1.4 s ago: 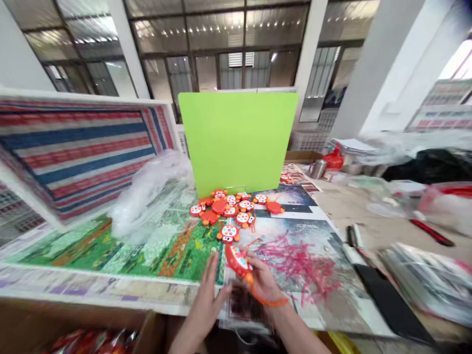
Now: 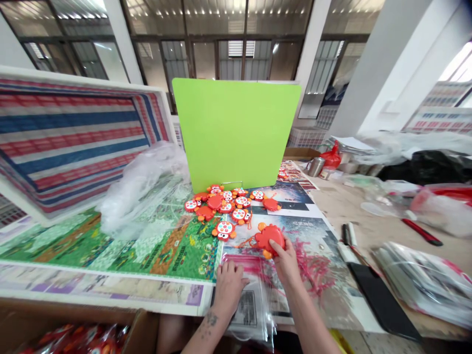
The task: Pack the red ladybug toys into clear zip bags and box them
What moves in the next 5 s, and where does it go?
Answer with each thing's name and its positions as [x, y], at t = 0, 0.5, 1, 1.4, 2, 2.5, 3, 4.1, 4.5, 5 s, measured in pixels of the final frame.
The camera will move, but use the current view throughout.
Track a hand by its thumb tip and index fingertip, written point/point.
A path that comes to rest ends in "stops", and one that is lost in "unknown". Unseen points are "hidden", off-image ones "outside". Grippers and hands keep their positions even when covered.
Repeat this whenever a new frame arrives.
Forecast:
red ladybug toy: [270, 240] [258, 258] [243, 260] [243, 277] [236, 307] [234, 300] [242, 300] [244, 293] [243, 291] [244, 288]
clear zip bag: [247, 295] [250, 296] [249, 300] [248, 300] [238, 304] [236, 297] [240, 304] [243, 295] stops
left hand: [247, 280]/[242, 272] [240, 273]/[237, 256] [242, 275]/[244, 277] [238, 271]/[240, 273] [239, 269]/[240, 273] [219, 268]/[215, 259] [236, 268]/[236, 267] [230, 269]/[230, 269] [228, 271]/[226, 274] [225, 269]/[226, 267]
right hand: [272, 239]/[277, 233] [262, 256]/[262, 245] [243, 253]/[242, 245] [246, 250]/[244, 256] [251, 263]/[245, 253] [248, 268]/[246, 251] [238, 264]/[230, 255] [304, 234]/[315, 229] [261, 257]/[259, 256] [255, 266]/[252, 263]

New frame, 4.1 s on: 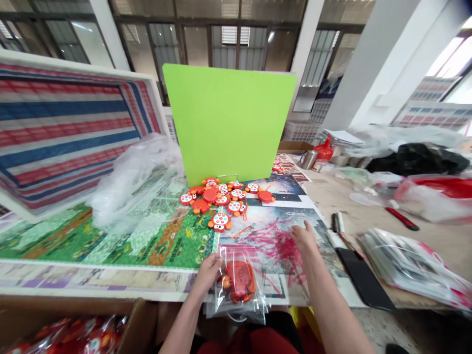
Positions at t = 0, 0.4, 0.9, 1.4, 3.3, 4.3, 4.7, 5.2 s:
red ladybug toy: [221, 221] [221, 221] [221, 221] [221, 221] [221, 221] [228, 224] [246, 242] [237, 246]
clear zip bag: hidden hidden hidden hidden [238, 279] [253, 278] [250, 281] [246, 285]
left hand: [226, 258]/[226, 259] [224, 260]/[222, 263] [221, 258]/[222, 256] [222, 257]/[216, 265] unknown
right hand: [297, 223]/[307, 219] [255, 246]/[253, 245] [250, 254]/[247, 252] [249, 248]/[251, 253] [285, 228]/[281, 217] [228, 229]/[230, 219] [251, 239]/[258, 225] [242, 240]/[246, 233]

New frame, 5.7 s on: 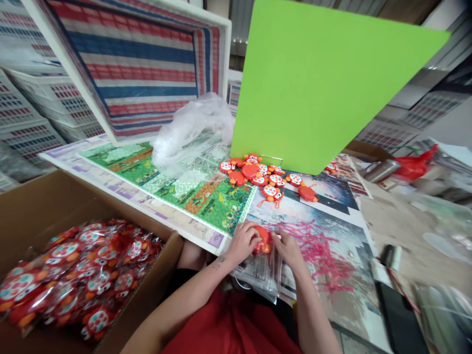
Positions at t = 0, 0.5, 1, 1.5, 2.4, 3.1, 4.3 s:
red ladybug toy: [260, 239] [258, 260] [257, 255] [253, 259] [257, 256] stops
left hand: [259, 238]/[259, 239] [260, 234]/[261, 233] [252, 231]/[249, 233] [252, 232]/[259, 232] [246, 231]/[247, 234] [247, 232]/[248, 231] [244, 232]/[244, 235]
right hand: [273, 233]/[270, 233] [274, 233]/[271, 223] [278, 230]/[276, 222] [255, 228]/[249, 216] [314, 249]/[311, 242] [318, 246]/[322, 241] [279, 241]/[277, 243]

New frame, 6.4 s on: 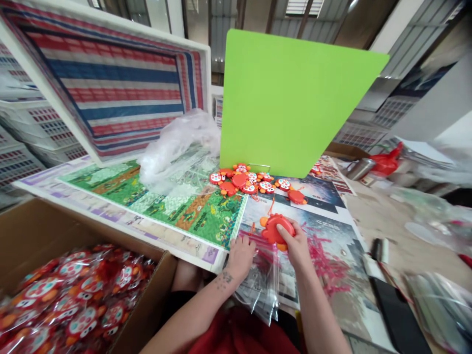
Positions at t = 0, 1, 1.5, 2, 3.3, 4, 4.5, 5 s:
red ladybug toy: [277, 229] [262, 243] [259, 253] [254, 255] [252, 279] [255, 278] [253, 274] [253, 274]
clear zip bag: [260, 273] [257, 279] [257, 277] [251, 278] [251, 279] [254, 278] [253, 271] [253, 272]
left hand: [254, 252]/[253, 249] [257, 255]/[258, 251] [255, 251]/[257, 251] [252, 261]/[253, 259] [249, 249]/[256, 250] [254, 249]/[263, 250] [247, 245]/[248, 246] [250, 249]/[245, 250]
right hand: [277, 226]/[280, 219] [263, 237]/[262, 231] [271, 241]/[268, 245] unknown

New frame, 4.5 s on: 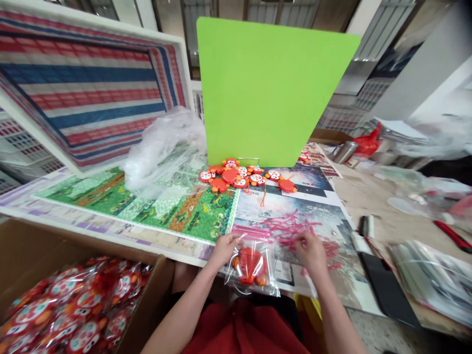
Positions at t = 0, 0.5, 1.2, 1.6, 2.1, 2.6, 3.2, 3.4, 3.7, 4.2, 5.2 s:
red ladybug toy: [250, 265] [250, 265] [252, 257] [251, 258] [238, 248] [38, 286] hidden hidden hidden hidden hidden
red ladybug toy: [287, 186] [287, 186] [287, 186] [287, 186] [287, 186] [287, 186] [287, 186] [287, 186] [285, 182] [284, 187] [255, 213]
clear zip bag: [250, 263] [250, 263] [251, 260] [250, 261] [238, 251] [36, 287] hidden hidden hidden hidden hidden
left hand: [242, 239]/[243, 239] [244, 241]/[241, 243] [240, 240]/[242, 237] [239, 238]/[233, 245] [226, 233]/[218, 228] [192, 249]/[177, 224] [247, 276]/[247, 255] [256, 269]/[246, 257] [245, 248]/[244, 250] [246, 251]/[245, 250] [249, 241]/[249, 240]
right hand: [297, 242]/[294, 241] [324, 249]/[319, 239] [269, 241]/[267, 240] [268, 237]/[269, 240] [262, 244]/[259, 236] [256, 251]/[255, 237] [259, 244]/[255, 235] [266, 221]/[263, 217] [273, 189]/[273, 185] [268, 187]/[270, 182] [255, 217]/[263, 198]

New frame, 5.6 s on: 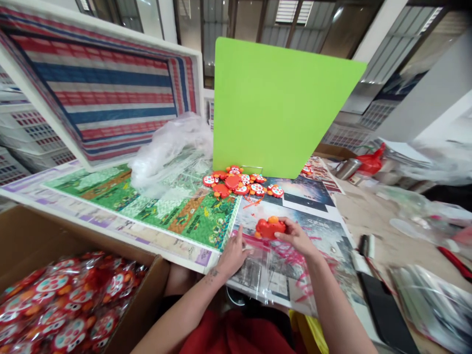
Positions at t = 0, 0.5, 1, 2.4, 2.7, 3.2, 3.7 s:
red ladybug toy: [270, 229] [257, 231] [249, 251] [245, 263] [245, 262] [245, 266] [245, 267]
left hand: [248, 250]/[245, 229] [247, 249]/[251, 247] [247, 245]/[247, 246] [240, 238]/[238, 241] [243, 238]/[241, 241] [244, 240]/[251, 241] [239, 242]/[240, 242]
right hand: [274, 233]/[272, 222] [261, 231]/[259, 220] [240, 228]/[236, 231] [264, 236]/[262, 225] [253, 239]/[248, 230] [245, 237]/[238, 222] [304, 257]/[303, 253]

